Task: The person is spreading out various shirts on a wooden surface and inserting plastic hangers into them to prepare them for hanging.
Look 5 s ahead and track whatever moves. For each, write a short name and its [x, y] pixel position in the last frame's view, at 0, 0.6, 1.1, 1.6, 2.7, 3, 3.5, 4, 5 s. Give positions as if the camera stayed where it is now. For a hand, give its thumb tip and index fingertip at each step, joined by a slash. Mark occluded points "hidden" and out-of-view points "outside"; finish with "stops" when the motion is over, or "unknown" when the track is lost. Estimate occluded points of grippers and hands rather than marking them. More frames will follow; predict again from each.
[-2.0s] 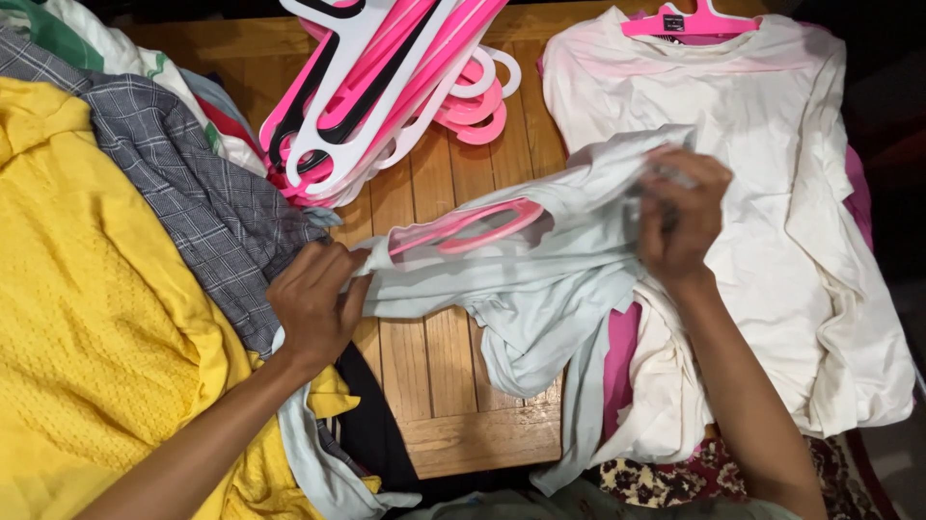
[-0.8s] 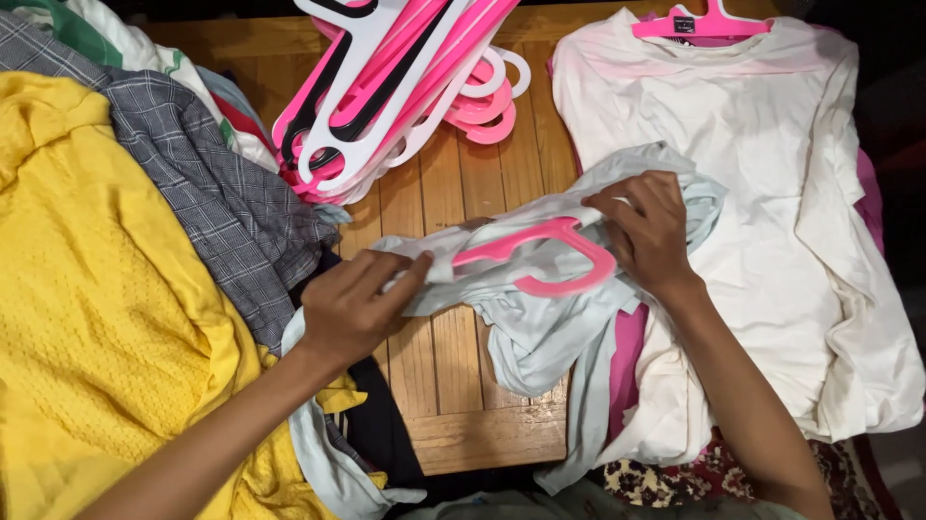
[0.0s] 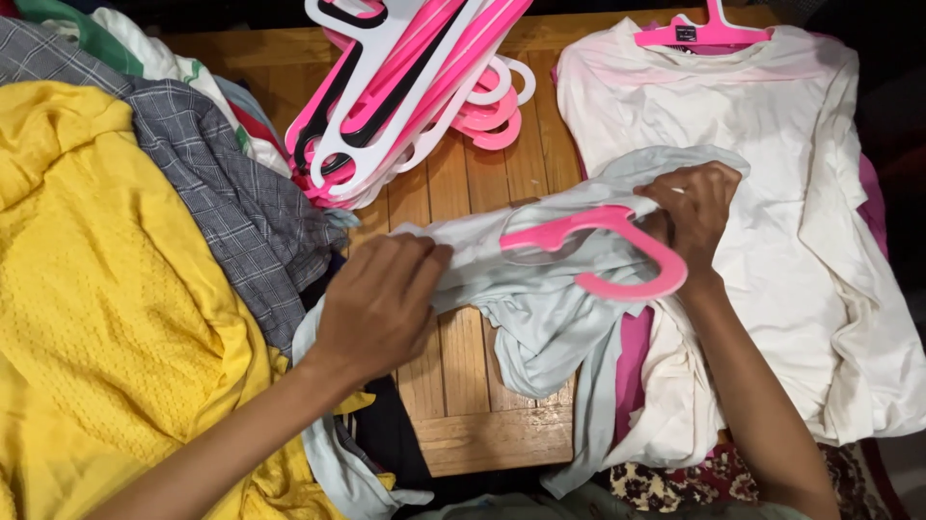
pale blue long-sleeved shirt: [538, 296] [542, 249] [495, 185] [483, 202] [460, 210] [480, 219] [450, 205] [442, 212] [459, 265]
pink plastic hanger: [586, 221] [490, 171] [371, 66] [391, 70] [369, 84] [355, 82] [361, 78] [386, 96] [458, 161]
left hand: [432, 283]/[442, 257] [382, 244]/[394, 233] [317, 177]/[319, 173] [331, 189]/[338, 190] [318, 187]/[329, 194] [313, 182]/[322, 188] [315, 184]/[324, 187] [331, 201]/[341, 186] [374, 244]/[376, 215]
right hand: [660, 196]/[641, 192] [664, 169]/[709, 132] [652, 200]/[648, 181] [626, 234]/[629, 164] [539, 317]/[524, 293] [634, 211]/[609, 205] [546, 339]/[525, 253] [519, 330]/[509, 249] outside

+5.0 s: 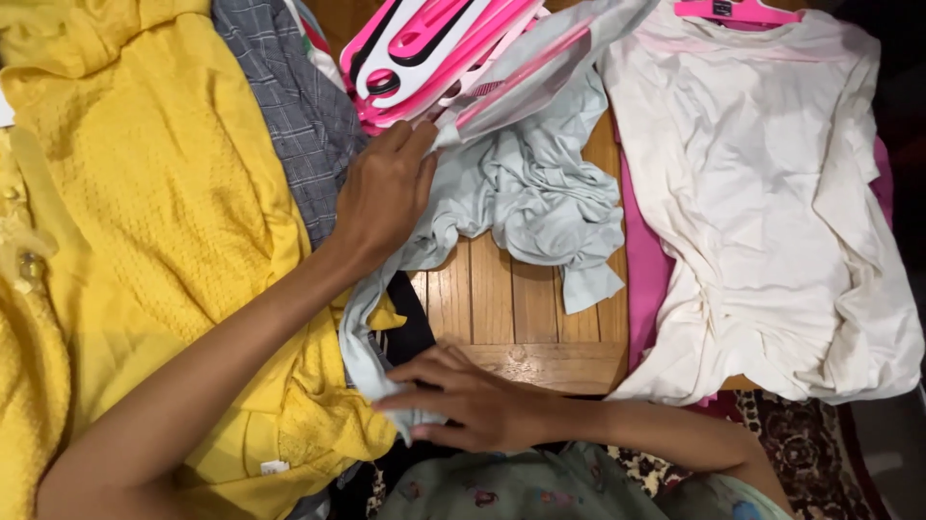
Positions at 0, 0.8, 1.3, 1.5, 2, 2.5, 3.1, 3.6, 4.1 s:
pale blue long-sleeved shirt: [514, 173] [526, 150] [801, 265] [858, 237] [830, 87] [753, 88] [820, 66] [810, 163] [802, 174]
pink plastic hanger: [521, 75] [512, 9] [783, 211] [889, 166] outside [758, 4] stops
left hand: [429, 154]/[434, 126] [411, 120]/[421, 98] [629, 169]/[590, 177] [770, 85]/[748, 97] outside [683, 11]/[681, 3] [736, 66]/[744, 50] [697, 179]/[738, 215] [751, 297]/[693, 258]
right hand: [417, 434]/[380, 409] [600, 241]/[597, 193] outside outside outside [889, 60]/[874, 61] outside [878, 309]/[889, 284] [858, 295]/[845, 288]

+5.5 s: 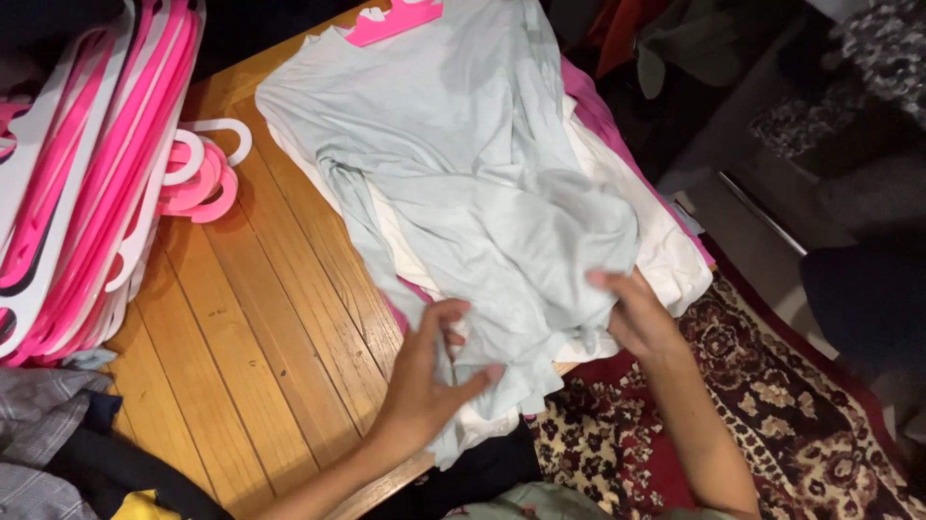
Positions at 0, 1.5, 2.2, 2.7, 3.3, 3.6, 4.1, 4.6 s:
pale blue long-sleeved shirt: [470, 195] [490, 208] [468, 196] stops
left hand: [498, 370]/[468, 310] [425, 385]/[425, 353] [459, 372]/[460, 339] [475, 389]/[487, 375] [492, 348]/[488, 339] [522, 346]/[527, 297] [507, 350]/[496, 329] [488, 348]/[488, 335]
right hand: [589, 278]/[577, 244] [757, 213]/[748, 182] [631, 228]/[618, 208] [590, 204]/[575, 176] [561, 209]/[575, 166] [571, 193]/[559, 164] [758, 94]/[728, 72] [652, 196]/[646, 195]

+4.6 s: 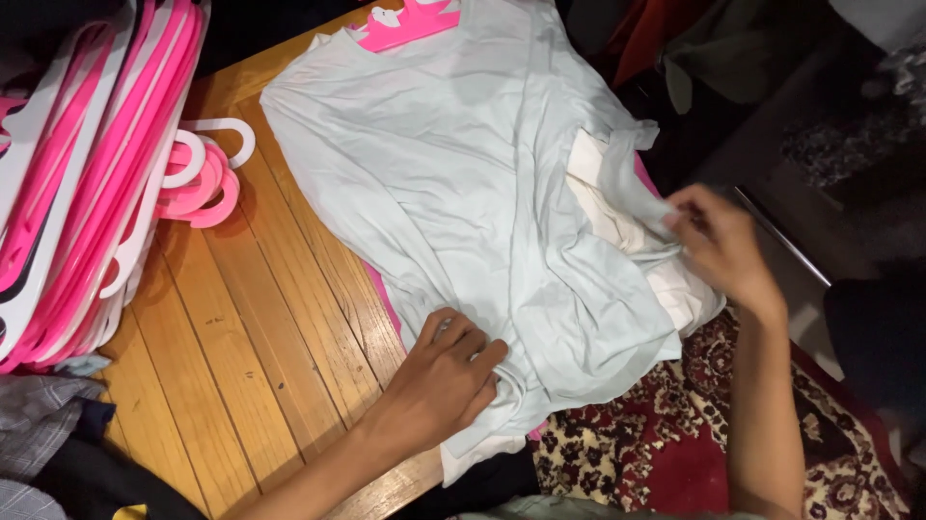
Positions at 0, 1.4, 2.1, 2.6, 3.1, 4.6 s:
pale blue long-sleeved shirt: [477, 209] [470, 227] [469, 229] [469, 229] [470, 223] [69, 416]
left hand: [495, 376]/[495, 362] [443, 412]/[467, 365] [429, 425]/[455, 387] [417, 433]/[423, 435] [436, 372]/[477, 333] [380, 411]/[330, 328]
right hand: [670, 220]/[663, 218] [623, 287]/[642, 272] [631, 366]/[635, 359] [760, 276]/[760, 285] [566, 294]/[544, 263] [471, 304]/[452, 252]

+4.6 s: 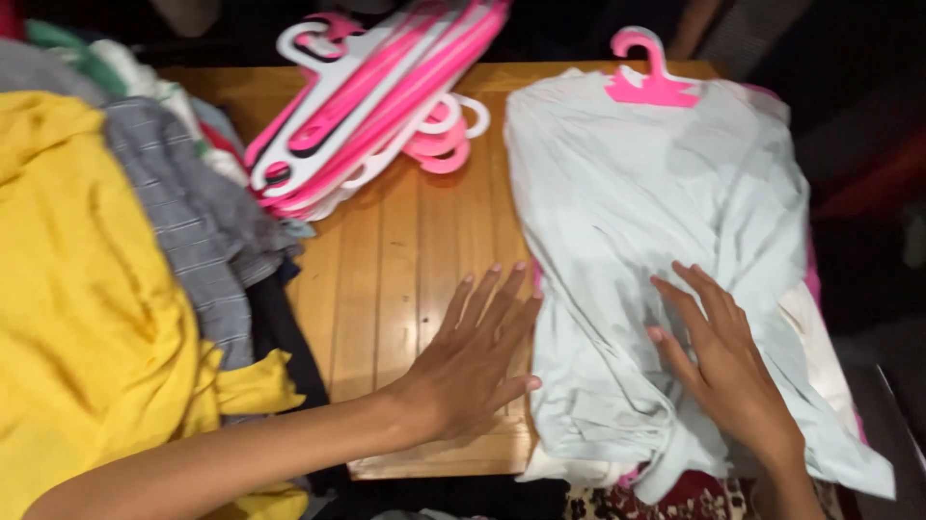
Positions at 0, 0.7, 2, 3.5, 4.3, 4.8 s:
yellow buttoned blouse: [80, 303] [80, 303] outside [422, 329] [401, 338] [401, 338]
white plastic hanger: [354, 79] [354, 79] [354, 79] [354, 79] [362, 97] [429, 278]
left hand: [540, 381]/[541, 294] [157, 357]/[60, 283] outside [320, 184]/[302, 174] [312, 212]/[313, 214] [353, 349]/[351, 361]
right hand: [654, 333]/[651, 284] [316, 349]/[298, 319] [154, 120]/[149, 122] [516, 214]/[506, 205] [531, 184]/[532, 181] [529, 195]/[525, 170]

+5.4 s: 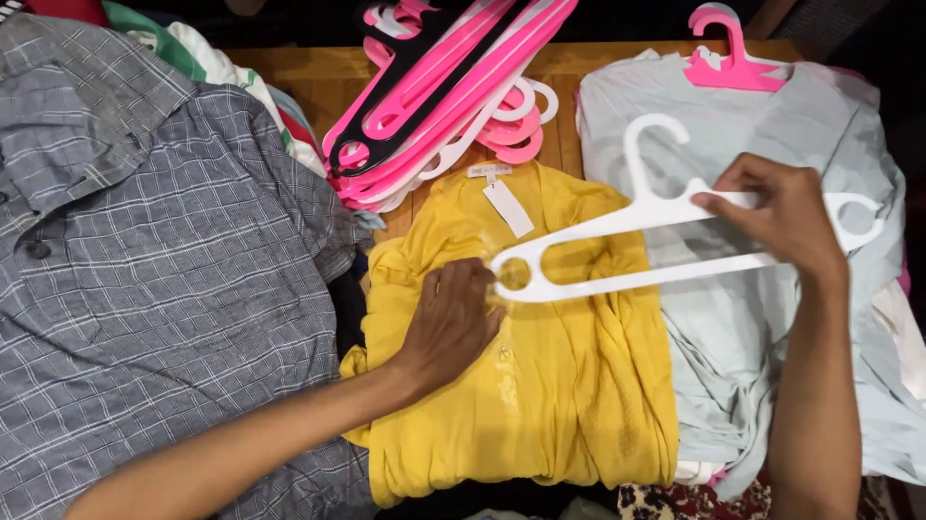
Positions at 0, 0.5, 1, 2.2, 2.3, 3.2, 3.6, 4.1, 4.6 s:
yellow buttoned blouse: [521, 339] [516, 329] [502, 336] stops
white plastic hanger: [673, 238] [646, 286] [568, 354] [571, 265] [570, 264] [525, 263] [526, 269] [516, 254] [514, 246]
left hand: [500, 307]/[491, 280] [513, 332]/[503, 313] [469, 295]/[476, 282] [441, 358]/[490, 295] [448, 362]/[496, 300] [503, 291]/[508, 266] [535, 316]/[525, 300] [532, 308]/[516, 288] [530, 303]/[510, 287]
right hand: [695, 202]/[714, 198] [651, 265]/[672, 244] [582, 350]/[576, 296] [605, 252]/[613, 220] [601, 249]/[612, 220] [555, 269]/[565, 244] [564, 271]/[561, 260] [562, 304]/[556, 307] [583, 315]/[591, 304]

